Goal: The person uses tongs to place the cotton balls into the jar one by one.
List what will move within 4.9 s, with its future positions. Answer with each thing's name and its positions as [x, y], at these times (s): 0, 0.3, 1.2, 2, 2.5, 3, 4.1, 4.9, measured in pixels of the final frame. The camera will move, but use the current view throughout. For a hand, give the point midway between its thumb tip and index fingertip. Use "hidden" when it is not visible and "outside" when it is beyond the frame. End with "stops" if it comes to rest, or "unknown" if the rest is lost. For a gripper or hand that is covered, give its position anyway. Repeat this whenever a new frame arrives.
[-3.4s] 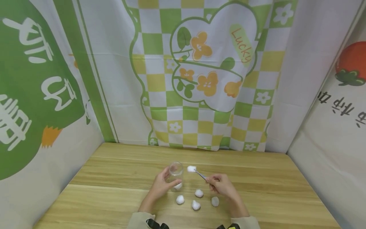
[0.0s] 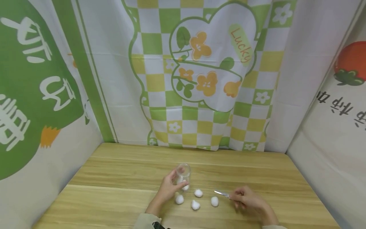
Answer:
metal tweezers: [224, 194] [225, 198] [225, 201] [223, 197] [220, 191] [216, 183] [208, 175] [200, 173]
white cotton ball: [214, 201] [214, 201] [214, 201] [212, 196] [209, 189] [205, 179] [198, 169] [190, 167]
right hand: [224, 197] [226, 200] [226, 204] [223, 199] [220, 193] [216, 187] [206, 178] [197, 178]

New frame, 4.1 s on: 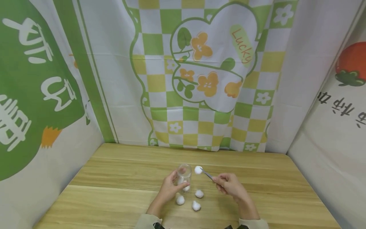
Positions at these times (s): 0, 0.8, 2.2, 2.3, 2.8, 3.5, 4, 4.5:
metal tweezers: [209, 176] [201, 174] [198, 175] [198, 175] [199, 176] [197, 174] [200, 175] [198, 173]
white cotton ball: [198, 170] [191, 167] [187, 170] stops
right hand: [207, 179] [198, 179] [194, 181] [195, 181] [197, 183] [196, 179] [200, 180] [198, 178]

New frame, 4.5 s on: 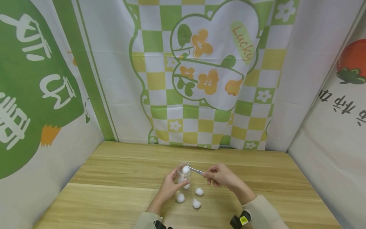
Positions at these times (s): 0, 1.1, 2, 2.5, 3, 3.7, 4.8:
metal tweezers: [198, 171] [201, 179] [209, 188] [212, 192] [213, 196] [210, 196] [209, 196]
white cotton ball: [186, 170] hidden [185, 178] stops
right hand: [198, 176] [200, 181] [211, 192] [213, 196] [213, 199] [209, 199] [207, 197]

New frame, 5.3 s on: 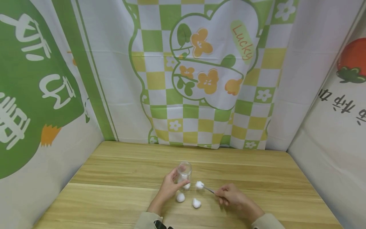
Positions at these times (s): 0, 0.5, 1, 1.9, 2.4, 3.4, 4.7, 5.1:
metal tweezers: [210, 191] [211, 188] [212, 183] [211, 176] [210, 174] [203, 171] [197, 172] [197, 172]
white cotton ball: [200, 185] [200, 182] [201, 176] [200, 169] [199, 168] [191, 166] [186, 167] [185, 177]
right hand: [209, 193] [211, 190] [212, 186] [213, 181] [211, 179] [203, 177] [198, 177] [198, 177]

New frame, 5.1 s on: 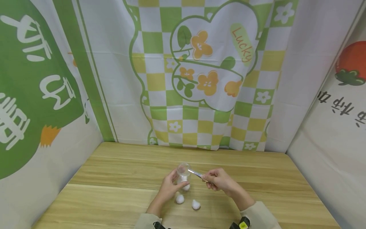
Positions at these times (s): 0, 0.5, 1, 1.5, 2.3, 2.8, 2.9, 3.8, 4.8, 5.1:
metal tweezers: [197, 174] [198, 174] [200, 176] [201, 179] [203, 189] [206, 196] [205, 197] [209, 206] [207, 210] [207, 211]
right hand: [197, 179] [199, 179] [201, 181] [203, 184] [204, 192] [206, 200] [207, 201] [209, 209] [208, 215] [207, 214]

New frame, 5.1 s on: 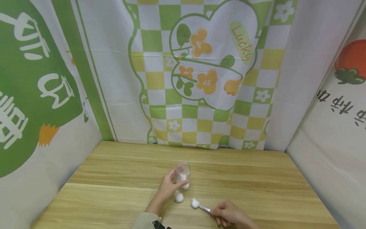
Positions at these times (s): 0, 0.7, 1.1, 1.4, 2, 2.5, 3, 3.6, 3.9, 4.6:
metal tweezers: [206, 209] [206, 203] [207, 197] [207, 192] [206, 183] [203, 179] [203, 174] [198, 173] [198, 173] [201, 176]
white cotton ball: [195, 204] [196, 197] [197, 190] [197, 186] [196, 176] [193, 172] [192, 166] [188, 166] [185, 177] [184, 177]
right hand: [206, 213] [206, 206] [208, 201] [208, 196] [207, 189] [204, 185] [202, 179] [198, 180] [197, 180] [202, 182]

